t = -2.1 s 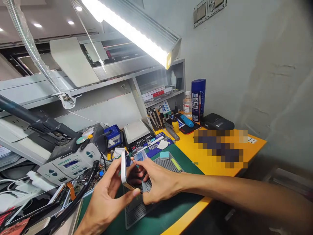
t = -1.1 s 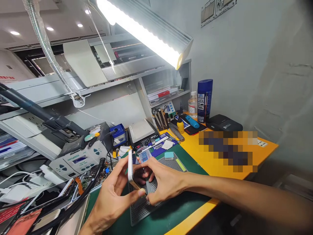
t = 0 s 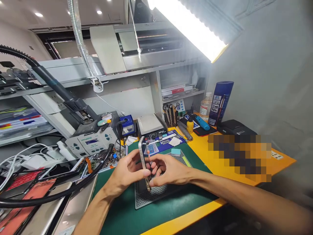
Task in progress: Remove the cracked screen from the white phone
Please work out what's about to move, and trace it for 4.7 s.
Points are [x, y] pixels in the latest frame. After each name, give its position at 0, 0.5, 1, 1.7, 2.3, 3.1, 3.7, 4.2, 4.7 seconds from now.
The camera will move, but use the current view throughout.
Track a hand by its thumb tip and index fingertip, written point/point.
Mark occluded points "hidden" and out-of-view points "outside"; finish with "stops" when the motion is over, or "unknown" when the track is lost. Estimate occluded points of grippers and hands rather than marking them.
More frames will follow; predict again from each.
white phone with cracked screen: [145, 163] [141, 157] [141, 159] [142, 161] [140, 159] [144, 157] [145, 156] [144, 160] [145, 161]
left hand: [148, 170]/[149, 150] [145, 159]/[145, 145] [146, 162]/[146, 145] [146, 166]/[147, 148] [145, 164]/[145, 147] [149, 162]/[146, 144] [150, 161]/[146, 143] [150, 169]/[144, 146] [151, 173]/[146, 147]
right hand: [150, 191]/[147, 169] [147, 188]/[146, 155] [147, 189]/[145, 155] [149, 193]/[146, 159] [148, 188]/[146, 156] [151, 182]/[146, 154] [151, 182]/[147, 155] [151, 183]/[147, 153] [155, 190]/[147, 153]

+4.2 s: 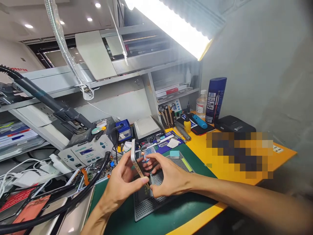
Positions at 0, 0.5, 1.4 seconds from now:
white phone with cracked screen: [140, 167] [142, 168] [155, 195]
left hand: [147, 177]/[140, 152] [149, 181]/[142, 152] [144, 197]/[159, 197]
right hand: [150, 191]/[144, 159] [154, 199]/[144, 159] [155, 162]/[150, 160]

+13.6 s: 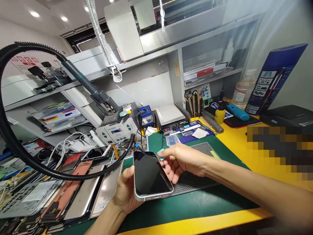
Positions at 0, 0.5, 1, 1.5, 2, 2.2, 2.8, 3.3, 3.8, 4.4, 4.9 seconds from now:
white phone with cracked screen: [151, 175] [138, 174] [136, 169] [141, 169] [145, 170] [145, 171] [149, 173] [143, 166] [144, 163] [144, 162] [145, 164]
light blue pry blade: [161, 154] [161, 158] [161, 158] [166, 172] [166, 176] [166, 177] [168, 178] [164, 170] [163, 166] [159, 165] [154, 163]
left hand: [135, 166]/[155, 162] [130, 162]/[156, 166] [132, 160]/[156, 164] [132, 158]/[156, 158] [135, 159]/[157, 158] [135, 160]/[157, 159] [138, 165]/[158, 159] [132, 157]/[154, 153] [133, 156]/[153, 153] [137, 156]/[151, 153] [147, 166]/[149, 153]
right hand: [159, 155]/[161, 168] [160, 152]/[160, 167] [161, 154]/[162, 167] [167, 173]/[173, 189] [166, 176]/[176, 187] [166, 177]/[176, 186] [167, 180]/[177, 185] [164, 168]/[169, 182] [162, 163]/[165, 180] [160, 161]/[167, 164] [158, 193]/[154, 166]

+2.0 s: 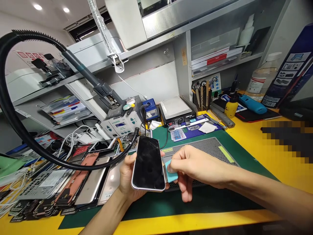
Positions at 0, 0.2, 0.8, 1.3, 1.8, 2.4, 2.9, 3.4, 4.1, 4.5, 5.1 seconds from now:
white phone with cracked screen: [149, 164] [149, 165] [153, 167] [146, 160] [148, 157] [147, 156] [149, 158] [155, 160] [158, 154] [160, 153] [161, 159]
light blue pry blade: [171, 171] [171, 172] [173, 173] [168, 165] [168, 161] [164, 159] [159, 157] [162, 156] [163, 150] [166, 147] [168, 149]
left hand: [138, 153]/[161, 153] [139, 154]/[161, 154] [142, 158]/[162, 153] [135, 151]/[158, 147] [137, 150]/[157, 147] [140, 150]/[155, 147] [151, 160]/[153, 147] [157, 165]/[157, 146] [163, 167]/[158, 142] [166, 165]/[165, 137] [166, 170]/[166, 141]
right hand: [171, 172]/[182, 183] [171, 172]/[181, 182] [172, 175]/[183, 181] [168, 163]/[174, 178] [166, 158]/[170, 175] [164, 155]/[172, 159] [162, 188]/[158, 160] [170, 189]/[163, 159] [173, 182]/[161, 151] [175, 180]/[165, 150] [177, 187]/[173, 157]

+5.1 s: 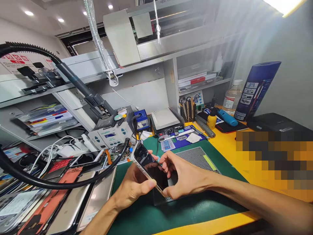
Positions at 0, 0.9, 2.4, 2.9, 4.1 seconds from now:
white phone with cracked screen: [151, 170] [150, 170] [150, 169] [137, 178] [150, 167]
left hand: [156, 180]/[156, 151] [155, 180]/[153, 150] [152, 174]/[150, 156] [130, 164]/[157, 168] [154, 181]/[151, 152]
right hand: [166, 198]/[163, 167] [165, 197]/[161, 171] [167, 191]/[157, 174] [168, 179]/[160, 147] [162, 198]/[158, 164]

